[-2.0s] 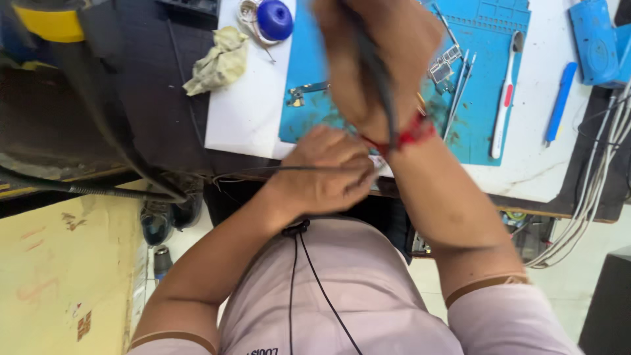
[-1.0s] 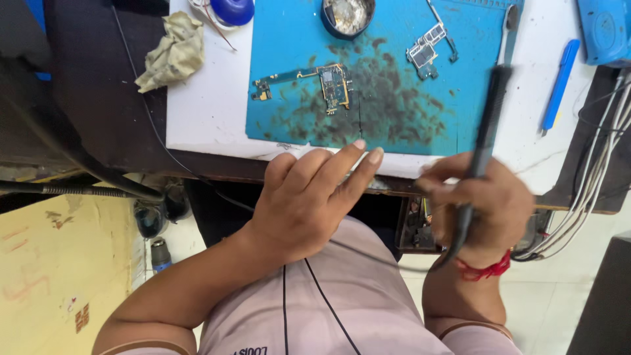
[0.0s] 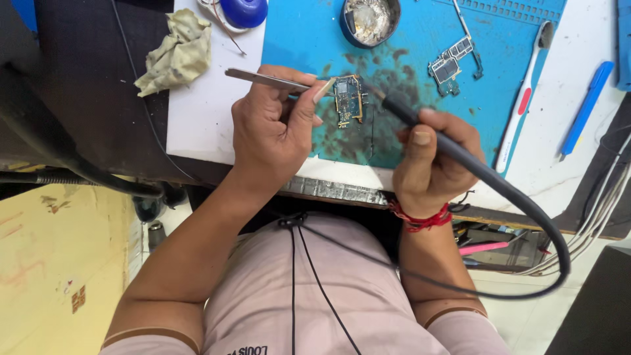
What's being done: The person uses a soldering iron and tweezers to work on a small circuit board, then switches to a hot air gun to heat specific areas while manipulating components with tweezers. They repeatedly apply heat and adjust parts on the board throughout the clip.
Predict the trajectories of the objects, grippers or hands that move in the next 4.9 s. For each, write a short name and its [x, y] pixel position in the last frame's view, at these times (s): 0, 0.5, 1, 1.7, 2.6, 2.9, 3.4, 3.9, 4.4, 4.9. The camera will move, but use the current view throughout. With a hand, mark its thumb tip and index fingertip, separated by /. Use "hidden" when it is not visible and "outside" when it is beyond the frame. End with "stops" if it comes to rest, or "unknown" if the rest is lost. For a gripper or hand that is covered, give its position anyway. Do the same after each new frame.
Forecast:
black soldering iron: [434, 136] [419, 154] [417, 156] [416, 156] [415, 156] [414, 156] [414, 157] stops
metal tweezers: [279, 83] [292, 93] stops
right hand: [424, 128]/[433, 113] [414, 142]/[413, 139] [408, 142]/[407, 139] [407, 143]/[405, 141] [404, 143]/[405, 140] [405, 143]/[405, 140] [404, 142]/[404, 140] [396, 147]/[402, 140] stops

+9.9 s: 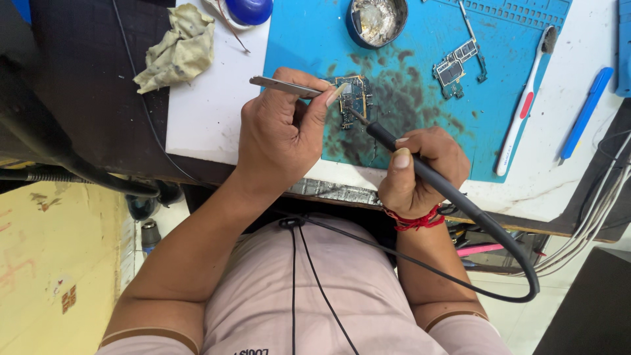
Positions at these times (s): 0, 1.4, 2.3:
right hand: [402, 147]/[409, 144] [402, 148]/[409, 144] [415, 150]/[420, 140]

